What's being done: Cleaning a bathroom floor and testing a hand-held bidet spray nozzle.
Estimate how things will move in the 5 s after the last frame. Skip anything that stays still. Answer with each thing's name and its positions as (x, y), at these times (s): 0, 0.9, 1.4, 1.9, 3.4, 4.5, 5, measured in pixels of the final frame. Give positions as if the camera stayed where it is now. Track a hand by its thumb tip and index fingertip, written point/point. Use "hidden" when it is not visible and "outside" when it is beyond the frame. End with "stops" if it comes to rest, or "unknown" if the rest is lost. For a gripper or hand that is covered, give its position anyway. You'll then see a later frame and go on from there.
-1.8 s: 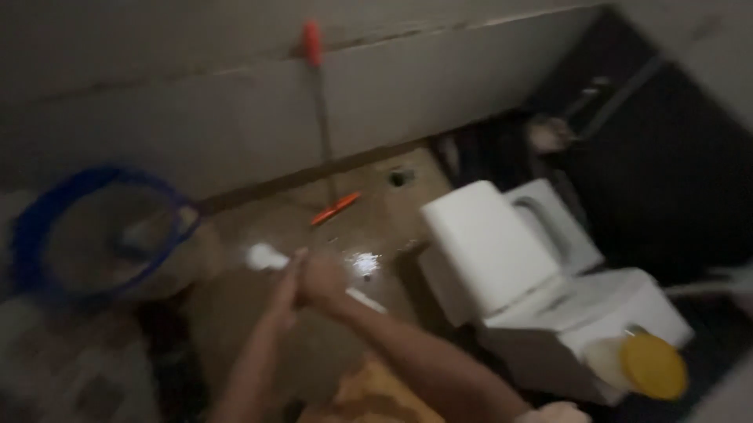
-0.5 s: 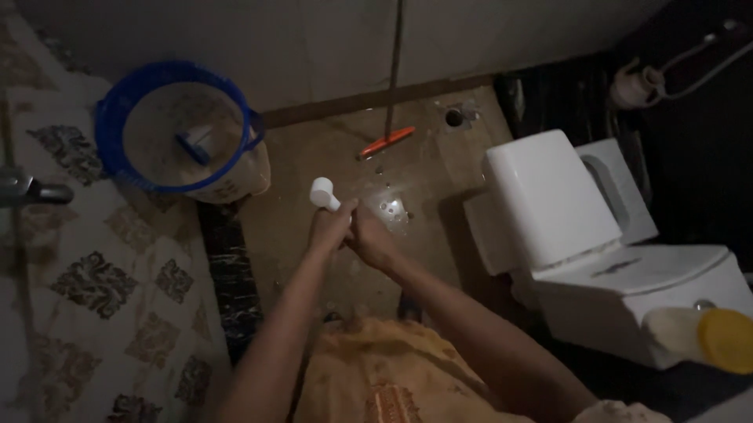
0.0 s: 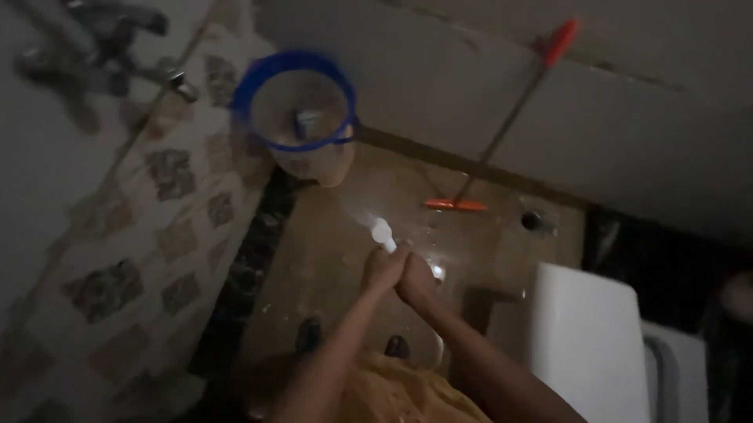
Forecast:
white hand-held bidet sprayer: (387, 242) (340, 248) (354, 245) (385, 244) (470, 246) (518, 421) outside
left hand: (407, 243)/(400, 257) (356, 243)/(360, 262) (368, 241)/(368, 255) (401, 241)/(397, 253) (494, 255)/(484, 261) outside outside
right hand: (395, 270)/(401, 265) (354, 276)/(357, 270) (363, 269)/(365, 263) (387, 267)/(392, 258) (467, 260)/(472, 248) outside outside

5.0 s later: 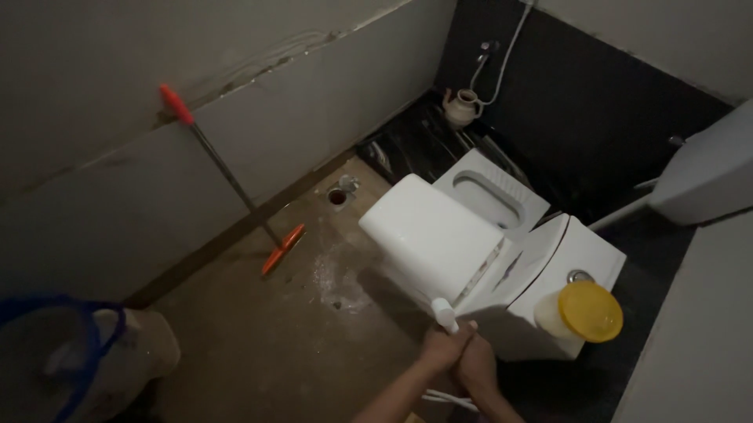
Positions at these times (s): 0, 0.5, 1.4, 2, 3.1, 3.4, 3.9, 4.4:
white hand-held bidet sprayer: (448, 320) (423, 276) (359, 255) (377, 261) (447, 322) (467, 376) (482, 420) outside
left hand: (473, 324)/(463, 331) (447, 281)/(442, 288) (381, 261)/(380, 265) (397, 265)/(392, 272) (468, 335)/(455, 344) (480, 398)/(470, 397) outside/(490, 389) outside
right hand: (452, 333)/(451, 326) (431, 290)/(433, 279) (363, 273)/(370, 262) (378, 279)/(385, 269) (450, 339)/(445, 347) (451, 394)/(460, 393) (437, 413)/(447, 409) outside

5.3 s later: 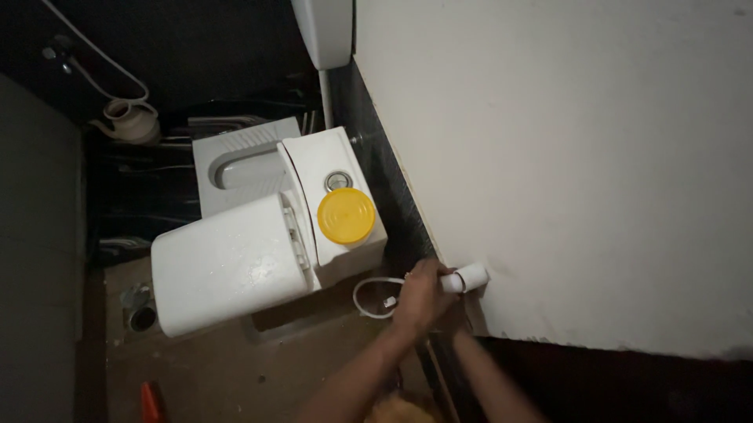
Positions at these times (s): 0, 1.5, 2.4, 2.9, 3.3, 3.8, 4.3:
orange long-handled floor squeegee: (152, 403) (152, 403) (152, 403) (152, 403) (152, 403) (152, 403) outside
left hand: (453, 296)/(446, 272) (369, 312)/(361, 288) outside outside outside outside outside
right hand: (418, 298)/(427, 278) (388, 314)/(380, 312) (244, 357)/(250, 346) outside/(144, 413) outside outside outside

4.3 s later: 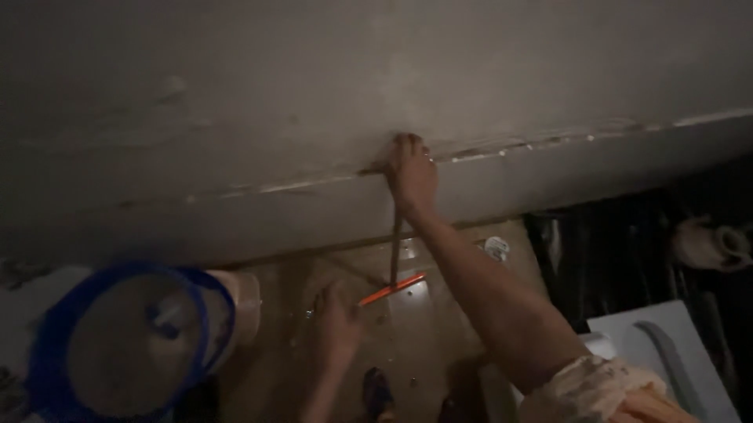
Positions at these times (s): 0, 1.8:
orange long-handled floor squeegee: (398, 223) outside
right hand: (387, 167)/(401, 137) outside

